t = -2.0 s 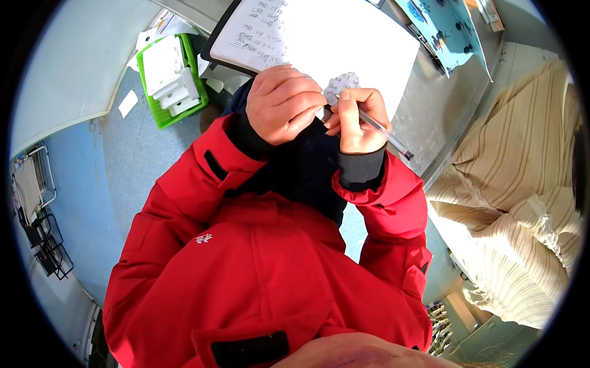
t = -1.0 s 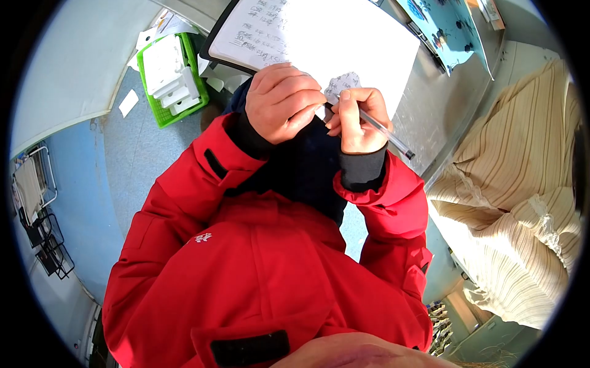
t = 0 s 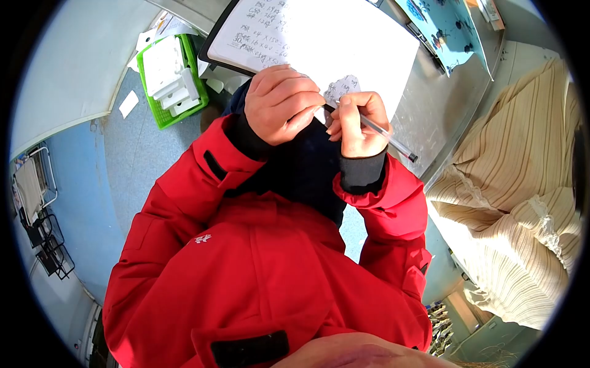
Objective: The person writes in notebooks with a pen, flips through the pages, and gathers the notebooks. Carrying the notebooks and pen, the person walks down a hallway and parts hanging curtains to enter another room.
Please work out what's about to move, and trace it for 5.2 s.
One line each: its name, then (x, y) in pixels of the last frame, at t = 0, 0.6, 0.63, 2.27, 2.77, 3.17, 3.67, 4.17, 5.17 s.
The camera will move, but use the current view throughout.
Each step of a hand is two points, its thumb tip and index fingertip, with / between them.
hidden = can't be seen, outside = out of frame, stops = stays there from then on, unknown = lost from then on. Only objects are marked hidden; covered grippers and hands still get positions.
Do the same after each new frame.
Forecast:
left hand: (311, 103)/(318, 100) (312, 103)/(320, 100) (312, 103)/(320, 100) (316, 106)/(327, 103) (316, 106)/(327, 103) (316, 106)/(326, 102) (319, 115)/(330, 110) stops
right hand: (344, 99)/(345, 105) (349, 98)/(349, 102) (349, 98)/(349, 103) (348, 102)/(348, 108) (348, 100)/(348, 105) (349, 102)/(349, 107) (351, 102)/(352, 109) (356, 106)/(356, 112) (357, 108)/(358, 113)

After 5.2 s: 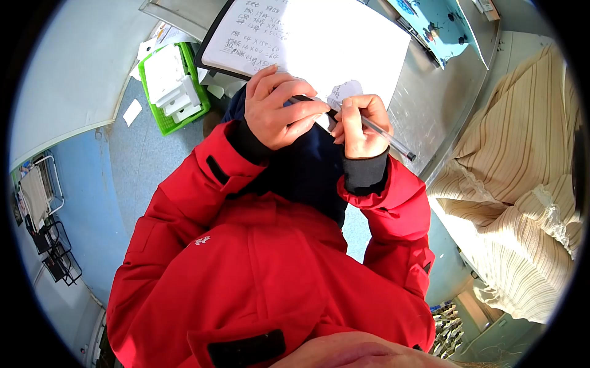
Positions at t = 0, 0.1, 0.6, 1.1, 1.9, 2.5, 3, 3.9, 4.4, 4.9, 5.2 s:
clear ballpoint pen: (375, 128) (373, 128) (376, 129) (381, 129) (456, 85) (408, 61) (423, 68) (369, 104) outside outside outside
black notebook with handwritten columns and corner logo: (307, 46) (307, 46) (307, 46) (307, 46) (320, 50) (306, 60) (308, 63) (312, 60) (308, 46) stops
left hand: (309, 111)/(323, 106) (309, 112)/(322, 107) (312, 112)/(324, 108) (303, 109)/(316, 105) (220, 72)/(214, 55) (200, 55)/(202, 44) (205, 64)/(202, 46) (214, 40)/(222, 37) outside outside outside
right hand: (347, 104)/(348, 109) (347, 104)/(347, 110) (350, 102)/(349, 110) (357, 104)/(355, 112) (440, 54)/(428, 52) (397, 33)/(399, 19) (414, 35)/(412, 23) (338, 85)/(319, 68) outside outside outside

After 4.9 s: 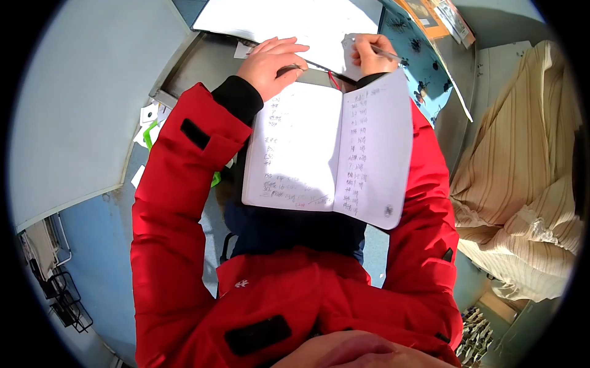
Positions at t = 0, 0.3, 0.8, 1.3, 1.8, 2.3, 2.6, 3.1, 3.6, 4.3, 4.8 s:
clear ballpoint pen: (383, 52) (379, 64) (378, 71) (366, 67) (370, 67) stops
left hand: (296, 71)/(301, 68) (306, 72)/(315, 61) (317, 72)/(325, 61) stops
right hand: (357, 38)/(357, 42) (362, 51)/(360, 54) (345, 53)/(346, 59) (343, 55)/(346, 60) (347, 54)/(349, 61) (347, 55)/(349, 61) stops

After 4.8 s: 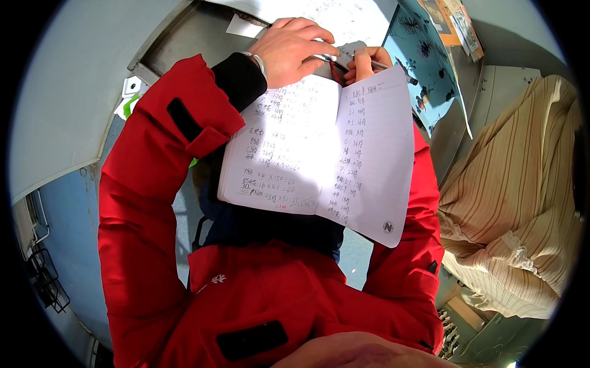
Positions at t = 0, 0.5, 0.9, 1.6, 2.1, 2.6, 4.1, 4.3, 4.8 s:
clear ballpoint pen: (381, 65) (390, 66) (411, 74) (416, 76) (418, 78) (419, 77) (415, 76) stops
large black notebook with white pages: (321, 12) (321, 12) (321, 12) (366, 1) outside outside (353, 3) stops
left hand: (316, 58)/(332, 53) (318, 57)/(332, 37) (331, 43)/(336, 27) (385, 39)/(368, 40) (388, 45)/(367, 39) (371, 37)/(360, 35) (384, 42)/(362, 36) (379, 34)/(361, 28) (362, 24)/(349, 19)
right hand: (361, 49)/(359, 57) (377, 46)/(373, 53) (410, 50)/(402, 48) (423, 52)/(408, 41) (424, 53)/(409, 40) (423, 53)/(411, 42) (417, 51)/(404, 40) stops

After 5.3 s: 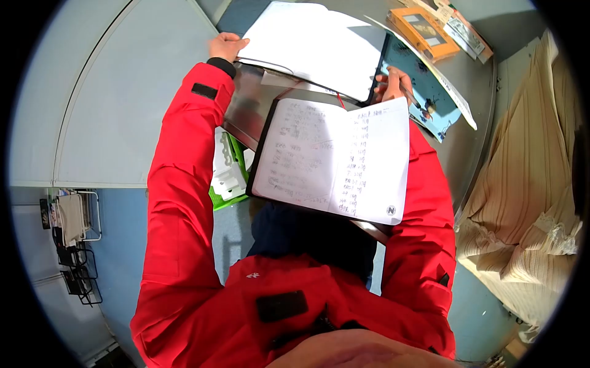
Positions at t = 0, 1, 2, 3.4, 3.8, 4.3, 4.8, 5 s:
clear ballpoint pen: (407, 93) (367, 63) (400, 82) (378, 92) stops
large black notebook with white pages: (313, 51) (306, 40) (315, 47) hidden (309, 50) (310, 49) (306, 50) (305, 50)
left hand: (249, 38)/(238, 39) (337, 42)/(341, 50) (248, 41)/(240, 40) unknown
right hand: (394, 69)/(390, 69) (346, 44)/(351, 37) (386, 64)/(387, 60) (370, 87)/(368, 80) (372, 87)/(368, 81) stops

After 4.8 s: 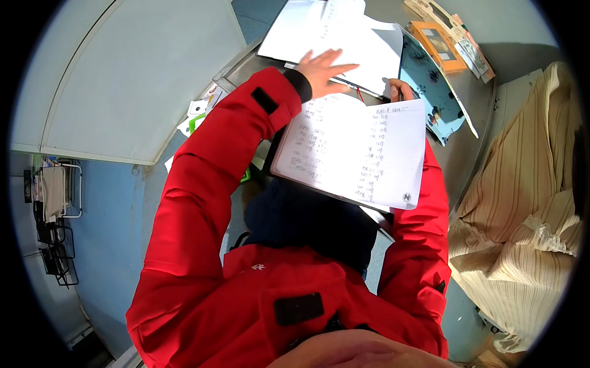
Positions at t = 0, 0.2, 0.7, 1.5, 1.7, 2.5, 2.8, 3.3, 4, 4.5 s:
left hand: (345, 89)/(354, 65) (353, 97)/(371, 78) (306, 44)/(292, 17) (325, 82)/(328, 67) (310, 83)/(313, 73) (310, 85)/(311, 80) stops

